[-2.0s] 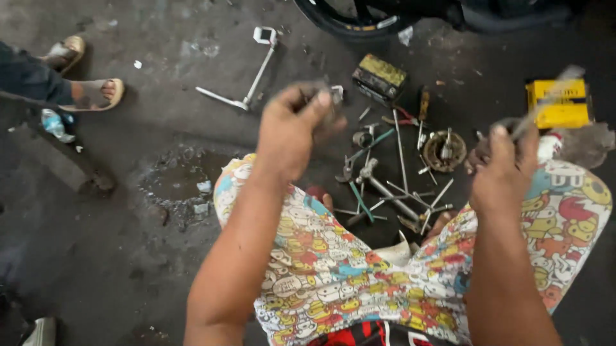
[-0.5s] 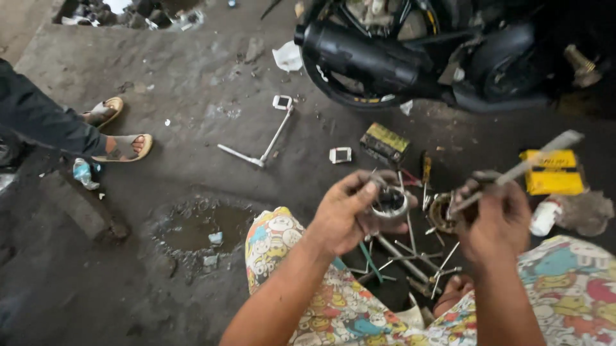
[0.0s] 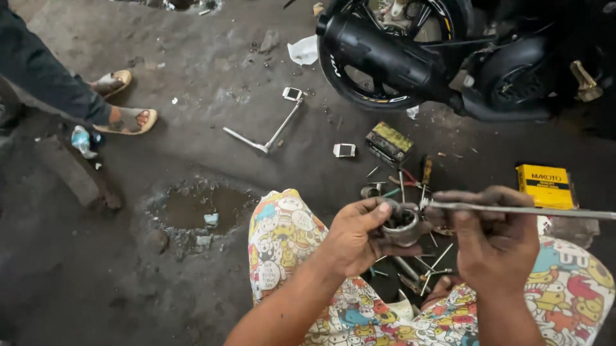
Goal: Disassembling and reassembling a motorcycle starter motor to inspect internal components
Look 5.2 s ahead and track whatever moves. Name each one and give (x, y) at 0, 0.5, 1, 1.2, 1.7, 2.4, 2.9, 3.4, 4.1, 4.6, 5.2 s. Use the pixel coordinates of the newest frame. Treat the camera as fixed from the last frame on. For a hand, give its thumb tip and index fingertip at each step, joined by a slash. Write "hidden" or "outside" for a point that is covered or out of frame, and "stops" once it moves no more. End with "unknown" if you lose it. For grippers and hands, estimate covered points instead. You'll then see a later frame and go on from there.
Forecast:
round metal starter motor housing: (400, 224) (400, 222) (385, 226) (387, 224) (386, 223) (389, 220) (387, 219) (385, 205) (397, 204) (420, 210) (422, 204)
long thin metal rod tool: (520, 210) (473, 198) (441, 204) (448, 207) (445, 209) (450, 206) (483, 198) hidden hidden hidden hidden
left hand: (389, 204)/(400, 208) (388, 202)/(394, 207) (377, 206)/(380, 210) (378, 205)/(382, 209) (377, 201)/(382, 206) (380, 201)/(384, 205) (380, 202)/(385, 203) (397, 225)/(382, 180) (414, 230)/(377, 192) (433, 235)/(405, 200) (433, 230)/(422, 204)
right hand: (462, 208)/(483, 202) (420, 207)/(426, 198) (401, 206)/(407, 202) (400, 204)/(407, 200) (401, 203)/(408, 202) (402, 204)/(409, 202) (430, 189)/(449, 184) (398, 213)/(402, 208) (472, 199)/(475, 192) (443, 217)/(448, 196) (449, 218)/(449, 203)

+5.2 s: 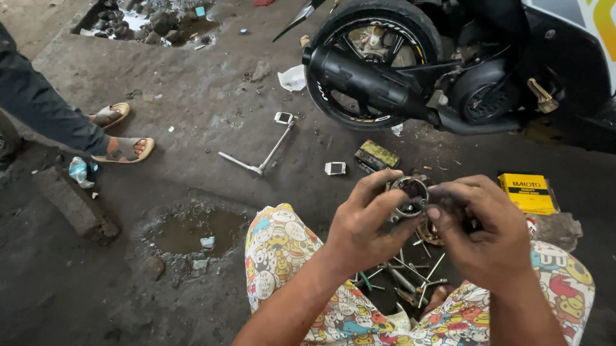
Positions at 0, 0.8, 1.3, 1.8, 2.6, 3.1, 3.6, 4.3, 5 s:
round metal starter motor housing: (408, 197) (417, 205) (423, 208) (431, 214) (434, 216) (437, 214) (422, 216) (415, 217) (413, 217)
left hand: (419, 218)/(407, 194) (429, 228)/(412, 209) (432, 228)/(420, 220) (429, 233)/(420, 226) (428, 240)/(421, 229) (434, 238)/(418, 228) (421, 247)/(413, 198) (422, 248)/(422, 198) (420, 245)/(418, 199)
right hand: (433, 209)/(432, 195) (437, 215)/(439, 200) (441, 218)/(436, 207) (444, 223)/(440, 215) (442, 240)/(429, 221) (443, 233)/(435, 215) (450, 229)/(444, 217) (431, 233)/(427, 225) (433, 232)/(424, 217)

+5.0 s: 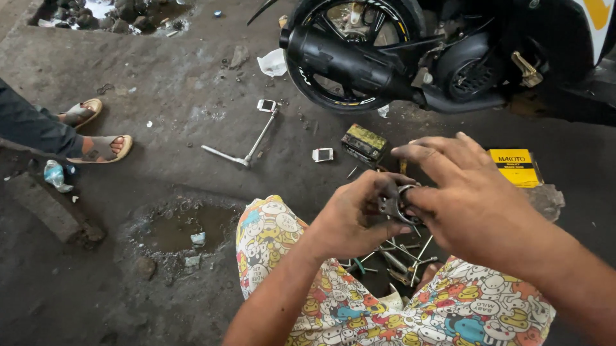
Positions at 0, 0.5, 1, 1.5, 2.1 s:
left hand: (408, 232)/(404, 185) (398, 224)/(387, 191) (399, 226)/(380, 195) (403, 224)/(402, 195) (403, 232)/(392, 204)
right hand: (421, 217)/(411, 202) (411, 199)/(395, 192) (410, 213)/(389, 203) (409, 195)/(405, 150) (468, 239)/(490, 174)

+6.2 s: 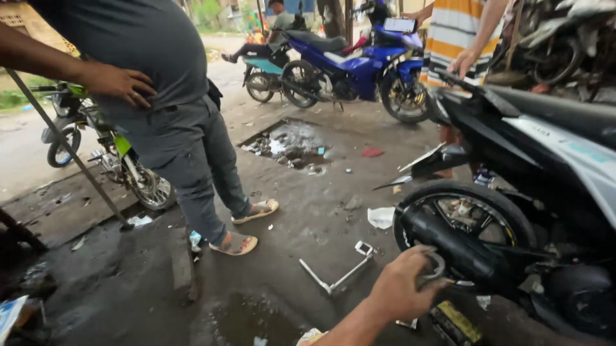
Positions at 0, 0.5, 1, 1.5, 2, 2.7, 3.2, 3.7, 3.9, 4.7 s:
round metal starter motor housing: (430, 266) (486, 286) (476, 279) (482, 291) (484, 291) (479, 288) (483, 281) (489, 281) (492, 282) (495, 281)
left hand: (443, 287)/(432, 269) (490, 300)/(485, 289) (475, 288)/(480, 276) (489, 305)/(483, 274) (491, 305)/(486, 287) (489, 302)/(483, 280) (497, 296)/(470, 261) (486, 295)/(483, 260) (485, 295)/(484, 266) (492, 304)/(500, 283)

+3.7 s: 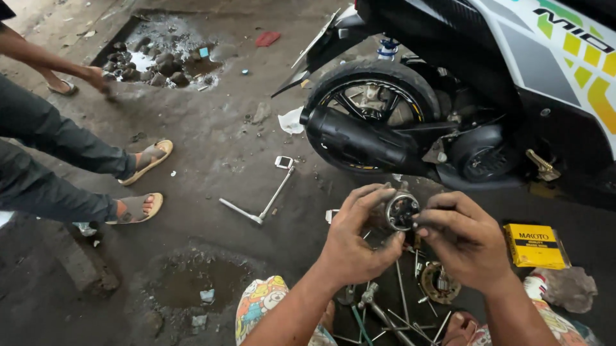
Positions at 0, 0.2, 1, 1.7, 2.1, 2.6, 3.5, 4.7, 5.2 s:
round metal starter motor housing: (401, 211) (404, 210) (408, 206) (403, 203) (405, 203) (409, 201) (406, 205) (404, 216) (404, 230)
left hand: (400, 235)/(392, 193) (399, 233)/(395, 200) (407, 234)/(413, 212) (397, 228)/(398, 203) (402, 226)/(408, 209) (403, 229)/(410, 209) (400, 228)/(407, 207) (399, 237)/(400, 212) (401, 249)/(405, 232)
right hand: (422, 229)/(417, 220) (415, 220)/(417, 217) (418, 215)/(422, 213) (418, 218)/(416, 207) (415, 224)/(419, 216) (420, 225)/(420, 218) (413, 224)/(420, 216) (423, 232)/(426, 222) (423, 252)/(418, 239)

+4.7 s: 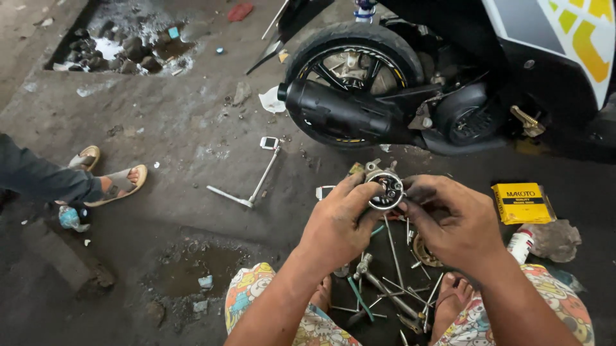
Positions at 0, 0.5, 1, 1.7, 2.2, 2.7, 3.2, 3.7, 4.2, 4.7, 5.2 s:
round metal starter motor housing: (384, 188) (383, 203) (385, 201) (384, 200) (388, 205) (397, 206) (395, 215) (397, 209) (396, 208) (402, 214) (410, 224)
left hand: (381, 210)/(380, 185) (382, 222)/(385, 205) (384, 218)/(383, 198) (372, 222)/(381, 202) (379, 227)/(385, 210) (385, 228)/(393, 215) (380, 232)/(391, 223) (363, 243)/(394, 223) (362, 238)/(392, 225) (398, 243)/(402, 235) (397, 244)/(408, 237)
right hand: (404, 203)/(406, 193) (403, 223)/(396, 211) (409, 216)/(392, 207) (399, 217)/(391, 206) (406, 219)/(390, 210) (420, 227)/(403, 219) (417, 221)/(415, 184) (410, 224)/(406, 198) (406, 219)/(403, 199) (409, 221)/(404, 209) (416, 221)/(408, 208)

